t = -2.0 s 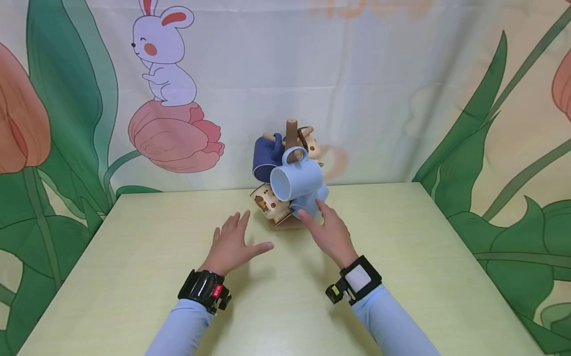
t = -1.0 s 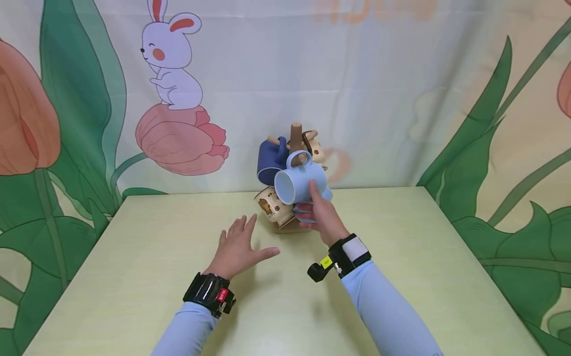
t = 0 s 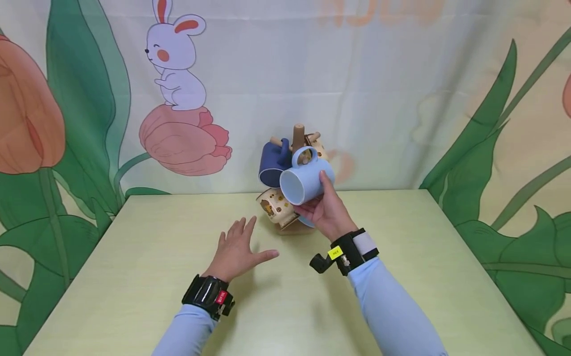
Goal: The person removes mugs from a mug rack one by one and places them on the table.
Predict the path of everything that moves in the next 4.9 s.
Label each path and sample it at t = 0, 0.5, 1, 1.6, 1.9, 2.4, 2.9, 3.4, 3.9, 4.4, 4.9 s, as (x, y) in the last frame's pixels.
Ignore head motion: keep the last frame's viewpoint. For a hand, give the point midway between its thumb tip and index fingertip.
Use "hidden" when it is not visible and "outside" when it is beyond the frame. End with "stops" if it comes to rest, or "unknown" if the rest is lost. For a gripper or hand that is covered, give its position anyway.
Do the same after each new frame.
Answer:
light blue mug: (307, 181) (319, 190) (323, 205) (318, 217) (315, 221) (301, 230) (293, 245) (273, 246) (245, 252) (233, 262) (230, 267)
left hand: (262, 228) (263, 226) (264, 227) (269, 223) (272, 221) (281, 231) (273, 254) (261, 257) (240, 263) (230, 271) (229, 275)
right hand: (308, 179) (318, 186) (321, 198) (314, 210) (310, 214) (296, 224) (289, 237) (297, 235) (306, 234) stops

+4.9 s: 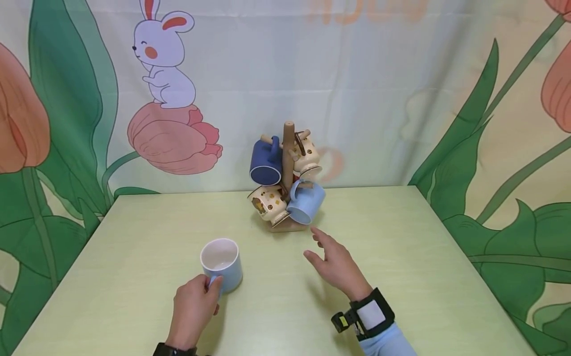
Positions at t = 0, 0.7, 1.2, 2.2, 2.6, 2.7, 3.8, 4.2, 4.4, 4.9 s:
left hand: (220, 273) (222, 275) (221, 275) (211, 250) (219, 229) (221, 224) (244, 182) (247, 172) (249, 167) (249, 154)
right hand: (300, 232) (300, 233) (298, 234) (299, 232) (300, 230) (300, 229) (296, 189) (291, 170) (289, 166) (284, 167)

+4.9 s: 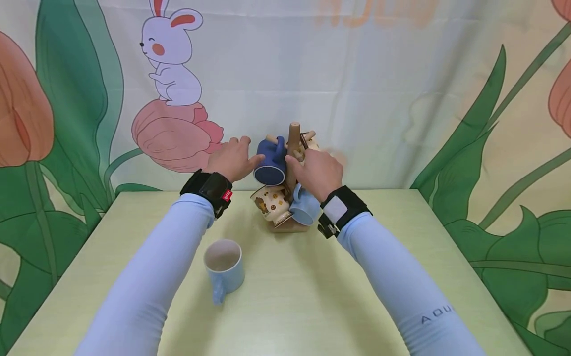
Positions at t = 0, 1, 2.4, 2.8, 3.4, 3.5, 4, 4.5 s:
dark blue mug: (270, 162) (272, 165) (272, 167) (273, 169) (274, 171) (275, 171) (276, 172) (278, 175)
left hand: (253, 154) (269, 145) (268, 148) (267, 149) stops
right hand: (289, 167) (291, 166) (293, 163) (297, 161) (299, 157) stops

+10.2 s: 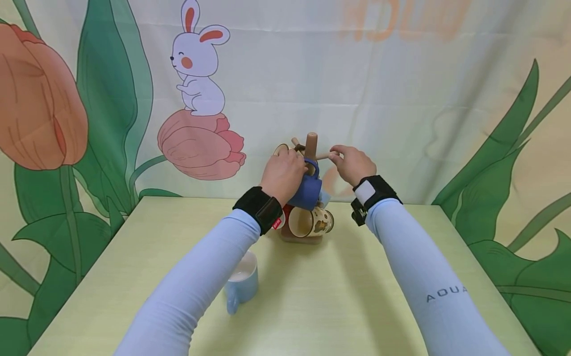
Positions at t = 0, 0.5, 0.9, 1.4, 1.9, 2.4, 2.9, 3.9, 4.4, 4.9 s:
left hand: (294, 165) (294, 164) (293, 165) (294, 166) (293, 167) (271, 156) (277, 147) (287, 150) (284, 150) (282, 152)
right hand: (319, 156) (319, 156) (318, 156) (316, 155) (321, 151) (307, 167) (295, 172) (297, 171) (303, 172) (307, 172)

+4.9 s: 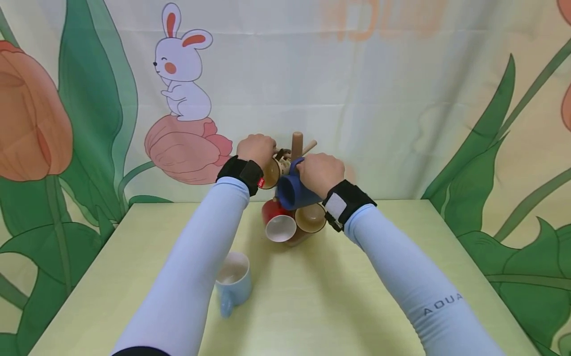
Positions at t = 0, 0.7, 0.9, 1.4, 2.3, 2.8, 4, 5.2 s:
dark blue mug: (295, 190) (301, 190) (302, 189) (304, 189) stops
left hand: (271, 154) (268, 157) (267, 157) (267, 158) (269, 161) (267, 164) (242, 206) (254, 220)
right hand: (296, 174) (300, 170) (301, 169) (302, 168) (302, 165) (302, 166) (310, 185) (300, 189)

